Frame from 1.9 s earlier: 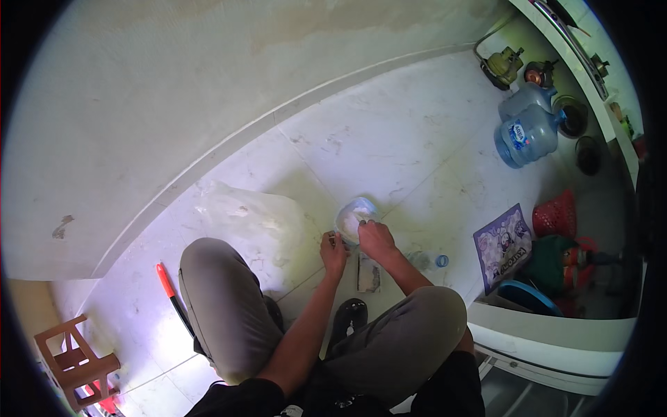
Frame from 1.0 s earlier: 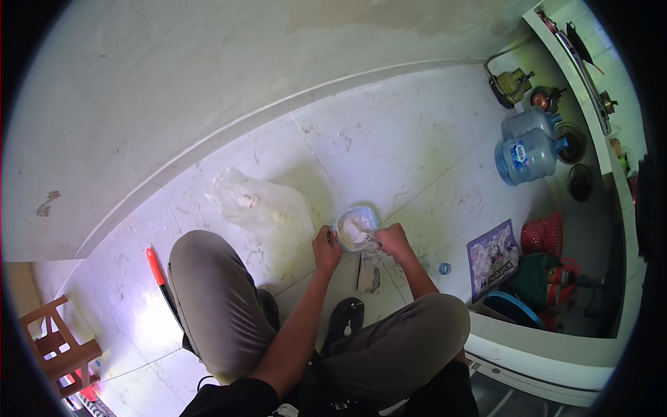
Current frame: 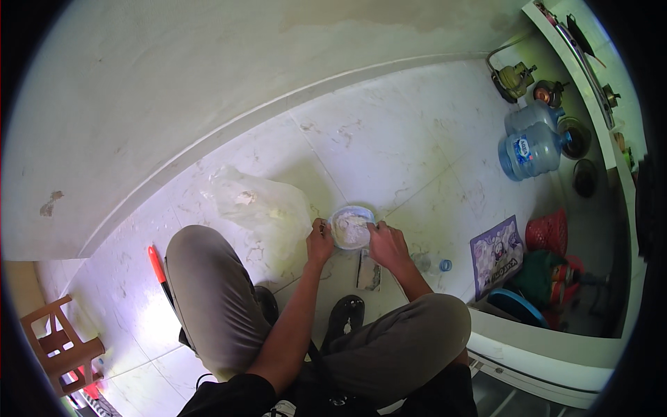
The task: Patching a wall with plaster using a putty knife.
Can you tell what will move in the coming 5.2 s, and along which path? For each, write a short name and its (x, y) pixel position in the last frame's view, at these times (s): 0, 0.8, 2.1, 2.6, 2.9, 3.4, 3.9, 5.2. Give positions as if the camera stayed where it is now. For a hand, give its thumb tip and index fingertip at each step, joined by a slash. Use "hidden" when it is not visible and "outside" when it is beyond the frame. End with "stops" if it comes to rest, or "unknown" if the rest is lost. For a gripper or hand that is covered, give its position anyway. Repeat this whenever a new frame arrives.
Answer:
narrow metal mixing tool: (366, 225) (356, 228) (357, 233) (367, 233) (367, 229) (374, 233) (367, 254) (359, 249)
right hand: (375, 237)/(370, 224) (363, 235)/(361, 231) (365, 243)/(360, 236) (373, 241)/(372, 240) (374, 239)/(372, 230) (377, 234)/(380, 232) (373, 252)/(367, 253) (360, 266)/(361, 253)

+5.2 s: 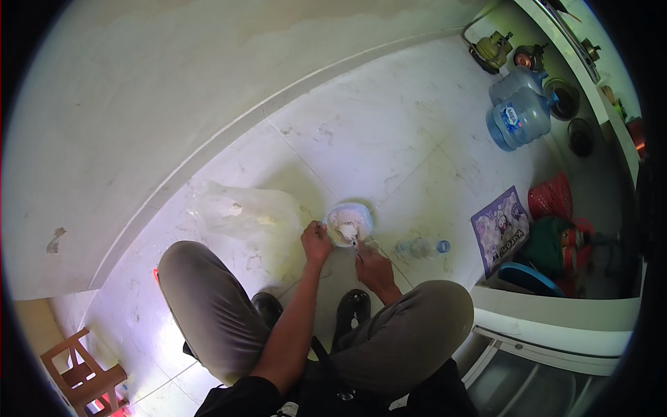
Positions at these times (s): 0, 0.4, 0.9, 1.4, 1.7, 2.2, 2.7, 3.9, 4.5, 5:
narrow metal mixing tool: (355, 242) (358, 243) (358, 243) (358, 243) (358, 243) (358, 243) (358, 243) (358, 249) (377, 240) (349, 236)
small clear plastic water bottle: (422, 248) (424, 248) (393, 231) (392, 233) (391, 233) (391, 234) (420, 221) (420, 229) stops
right hand: (359, 259)/(358, 246) (417, 249)/(437, 247) (389, 237)/(393, 214) (385, 232)/(388, 215) (383, 232)/(385, 215) (382, 234)/(384, 216) (409, 214)/(424, 204) (361, 273)/(360, 253) (381, 251)/(379, 245) (351, 243)/(350, 251)

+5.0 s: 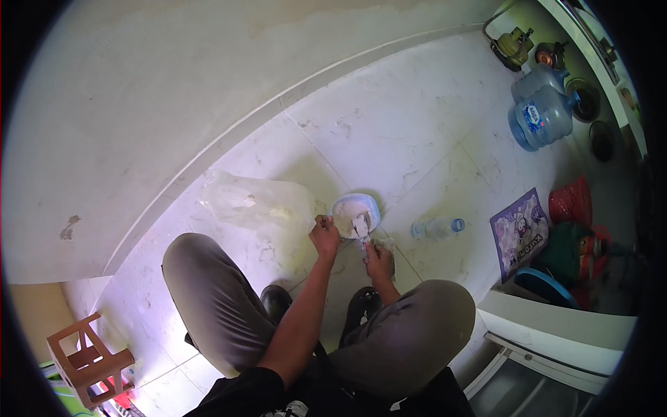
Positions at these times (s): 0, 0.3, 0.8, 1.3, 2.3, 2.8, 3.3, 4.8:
narrow metal mixing tool: (364, 232) (368, 243) (368, 225) (367, 251) (370, 224) (358, 216) (374, 224) (374, 227)
right hand: (366, 240)/(365, 247) (371, 253)/(366, 260) (374, 245)/(373, 230) (376, 273)/(370, 253) (374, 227)/(377, 219) (359, 219)/(365, 216) (378, 225)/(384, 225) (373, 227)/(378, 230)

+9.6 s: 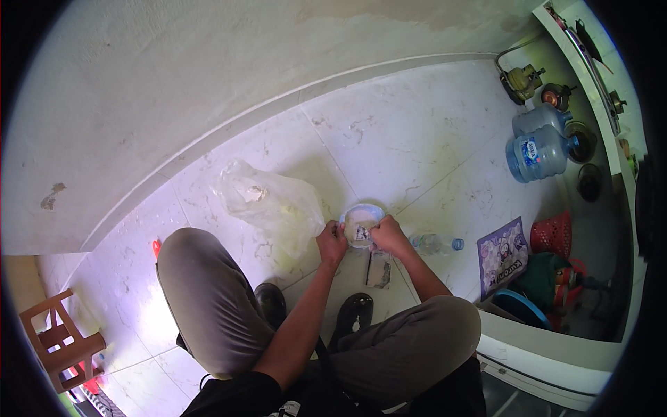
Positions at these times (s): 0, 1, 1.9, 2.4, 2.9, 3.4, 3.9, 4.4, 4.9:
narrow metal mixing tool: (366, 232) (364, 234) (372, 234) (370, 233) (366, 239) (370, 243) (368, 236) (375, 243) (368, 238)
right hand: (369, 226)/(375, 231) (377, 242)/(372, 240) (370, 244)/(377, 242) (369, 241)/(374, 241) (365, 248)/(370, 244) (372, 249)/(375, 247) (373, 232)/(379, 236) (377, 248)/(379, 242) (368, 242)/(372, 239)

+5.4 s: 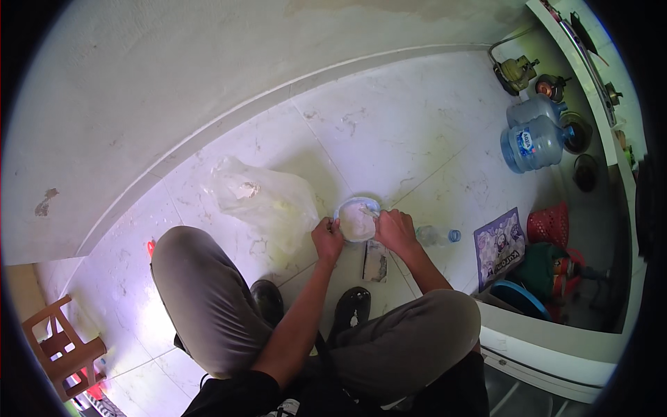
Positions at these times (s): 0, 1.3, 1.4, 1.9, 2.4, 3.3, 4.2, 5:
narrow metal mixing tool: (371, 214) (376, 229) (375, 230) (377, 217) (371, 214) (368, 227) (372, 224) (370, 242)
right hand: (374, 221)/(379, 220) (376, 238)/(378, 234) (375, 240)/(378, 237) (377, 218)/(383, 221) (373, 216)/(376, 217) (372, 233)/(377, 236) (376, 235)/(374, 228) (371, 247)/(370, 241)

